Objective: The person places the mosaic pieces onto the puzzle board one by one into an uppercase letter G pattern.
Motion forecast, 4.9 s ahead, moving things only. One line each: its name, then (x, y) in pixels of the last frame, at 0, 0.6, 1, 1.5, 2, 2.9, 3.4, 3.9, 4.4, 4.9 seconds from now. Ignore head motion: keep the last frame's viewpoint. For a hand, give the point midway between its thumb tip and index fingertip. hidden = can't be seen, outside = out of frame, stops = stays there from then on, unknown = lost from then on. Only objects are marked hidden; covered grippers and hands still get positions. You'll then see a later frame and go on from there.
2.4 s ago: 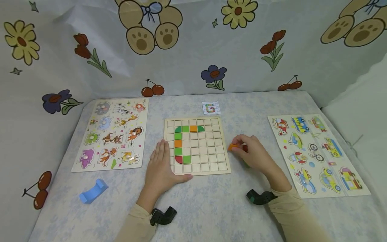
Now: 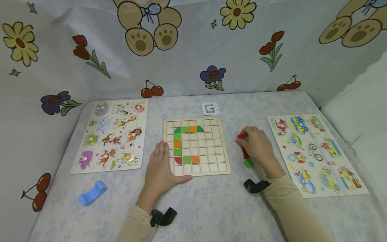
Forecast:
red quarter-circle tile: (241, 136) (213, 152) (205, 155) (204, 156) (202, 158) stops
light green square tile: (249, 163) (249, 163) (249, 163) (249, 163) (249, 163) (250, 162) (250, 162) (243, 163) (213, 153) (204, 150)
right hand: (242, 139) (212, 155) (205, 159) (203, 159) (204, 162) (220, 160) (253, 165) (246, 165) (216, 154) (206, 151)

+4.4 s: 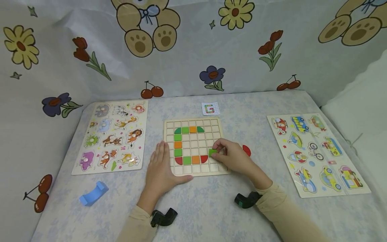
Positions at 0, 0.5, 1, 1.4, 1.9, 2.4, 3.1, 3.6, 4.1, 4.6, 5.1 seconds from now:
light green square tile: (213, 153) (204, 150) stops
red quarter-circle tile: (246, 149) (246, 149) (246, 149) (246, 148) (246, 148) (240, 144) (203, 142) stops
right hand: (216, 154) (206, 151) (206, 153) (223, 152) (246, 149) (240, 147) (204, 143) (205, 146) (237, 152) (249, 157) (248, 158)

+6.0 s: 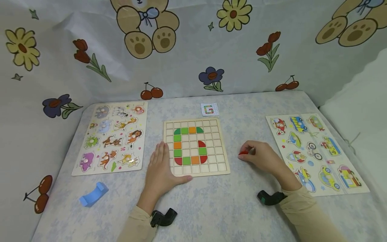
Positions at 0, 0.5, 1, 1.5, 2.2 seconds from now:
red quarter-circle tile: (244, 153) (242, 151) (241, 151) (233, 145) (196, 141)
right hand: (243, 156) (242, 152) (242, 153) (234, 145) (196, 143)

